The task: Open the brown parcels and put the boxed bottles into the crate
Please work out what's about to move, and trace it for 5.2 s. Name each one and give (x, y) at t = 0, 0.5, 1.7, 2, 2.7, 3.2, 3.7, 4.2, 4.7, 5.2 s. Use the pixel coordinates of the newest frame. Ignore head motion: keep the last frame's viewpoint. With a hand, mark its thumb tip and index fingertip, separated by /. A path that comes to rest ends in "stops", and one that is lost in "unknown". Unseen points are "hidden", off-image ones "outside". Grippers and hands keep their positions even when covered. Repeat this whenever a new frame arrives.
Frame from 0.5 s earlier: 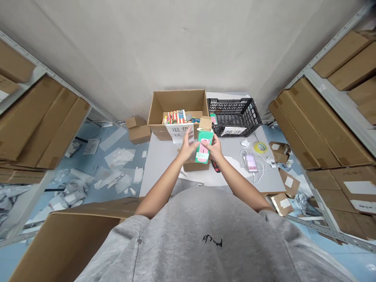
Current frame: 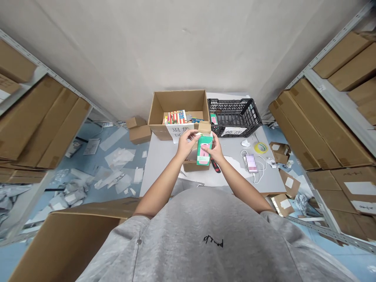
green and pink bottle box: (204, 150) (202, 151) (200, 149) (200, 150) (204, 151) (201, 151) (204, 149) (206, 155) (225, 112) (222, 119)
left hand: (200, 136)/(199, 132) (197, 128)/(196, 128) (200, 132)/(195, 132) (199, 132)/(196, 134) (201, 132)/(206, 133) (203, 129)/(208, 134) (204, 143)/(203, 130) (206, 145)/(206, 136) (226, 101)/(224, 96) unknown
right hand: (202, 147)/(210, 131) (200, 151)/(208, 131) (198, 152)/(207, 133) (198, 152)/(207, 133) (201, 151)/(208, 132) (198, 152)/(206, 131) (204, 143)/(208, 128) (210, 142)/(211, 137) (225, 118)/(229, 110) unknown

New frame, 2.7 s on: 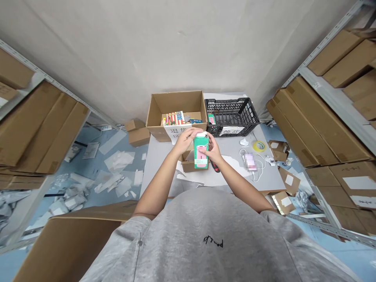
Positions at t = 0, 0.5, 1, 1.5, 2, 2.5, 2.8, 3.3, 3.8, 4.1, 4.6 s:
green and pink bottle box: (201, 151) (199, 151) (202, 149) (204, 155) (222, 112) (219, 119) stops
opened brown carton with packing paper: (189, 163) (189, 163) (189, 163) (189, 163) (189, 163) (189, 163) (189, 163) (201, 141) (191, 157) (209, 152) (309, 135)
left hand: (198, 132)/(203, 133) (200, 129)/(205, 133) (201, 143)/(200, 130) (204, 145)/(203, 136) (223, 101)/(220, 96) unknown
right hand: (199, 151)/(205, 132) (196, 151)/(204, 131) (201, 143)/(206, 128) (208, 142)/(209, 137) (223, 118)/(226, 109) unknown

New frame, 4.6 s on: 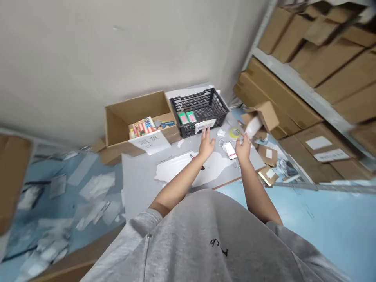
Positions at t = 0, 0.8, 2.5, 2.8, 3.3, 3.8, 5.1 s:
brown parcel with side label: hidden hidden (128, 271) (119, 279) outside outside (112, 212)
long brown parcel with white label: hidden hidden (152, 256) (145, 261) outside (69, 278) (165, 165)
left hand: (214, 137)/(210, 126) outside (132, 261)/(130, 268) (127, 270)/outside outside outside outside
right hand: (238, 139)/(239, 133) (113, 252)/(102, 253) (143, 272)/(134, 268) (140, 272)/(130, 265) outside outside (70, 277)/(55, 280)

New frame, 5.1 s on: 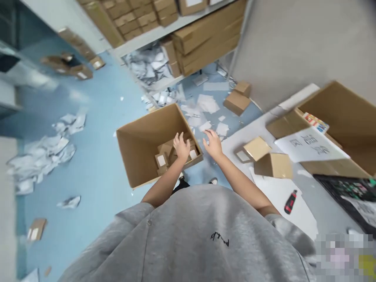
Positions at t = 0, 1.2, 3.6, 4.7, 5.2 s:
brown parcel with shiny tape: hidden (158, 160) hidden (263, 136) (261, 144)
brown parcel with large white label: hidden (179, 146) (279, 145) (296, 152) (292, 161)
left hand: (188, 141)/(183, 133) (166, 162)/(156, 160) unknown
right hand: (205, 140)/(202, 132) (176, 149)/(178, 142) (275, 152)/(282, 155) (286, 162)/(294, 157) (281, 169)/(290, 166)

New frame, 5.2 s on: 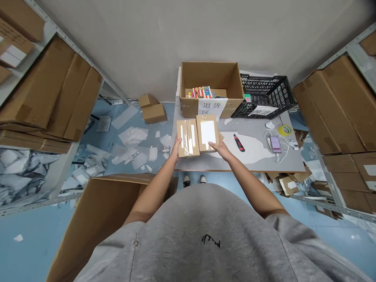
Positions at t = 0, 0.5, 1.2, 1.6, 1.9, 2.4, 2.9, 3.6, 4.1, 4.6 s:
long brown parcel with white label: (220, 139) (220, 139) (220, 139) (220, 139) (220, 139) (220, 139) (220, 139) (214, 125) (238, 125) (243, 131)
brown parcel with shiny tape: (187, 138) (190, 135) (194, 160) (195, 171) (194, 162) (185, 156) stops
brown parcel with large white label: (207, 133) (210, 131) (217, 158) (211, 169) (210, 159) (200, 155) stops
left hand: (182, 139)/(182, 134) (183, 134)/(184, 132) (188, 161)/(187, 151) (194, 172)/(191, 165) (196, 163)/(189, 156) (186, 156)/(178, 152) (190, 155)/(182, 148) (210, 134)/(202, 125) (227, 118)/(220, 116) (231, 139)/(221, 129)
right hand: (209, 143)/(213, 132) (212, 139)/(214, 129) (217, 168)/(220, 156) (211, 177)/(217, 167) (209, 167)/(214, 159) (200, 161)/(206, 153) (212, 147)/(212, 141) (213, 136)/(211, 128) (232, 126)/(232, 118) (234, 139)/(230, 134)

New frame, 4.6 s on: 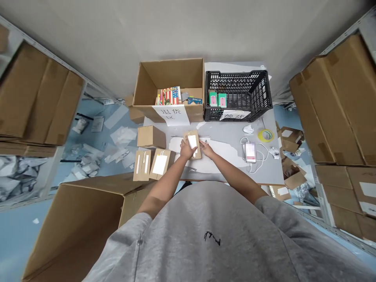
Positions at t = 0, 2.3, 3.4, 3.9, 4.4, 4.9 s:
red and black utility knife: (207, 145) (215, 148) hidden (219, 141) (216, 144) (219, 140)
right hand: (200, 147)/(197, 141) (208, 153)/(213, 150) unknown

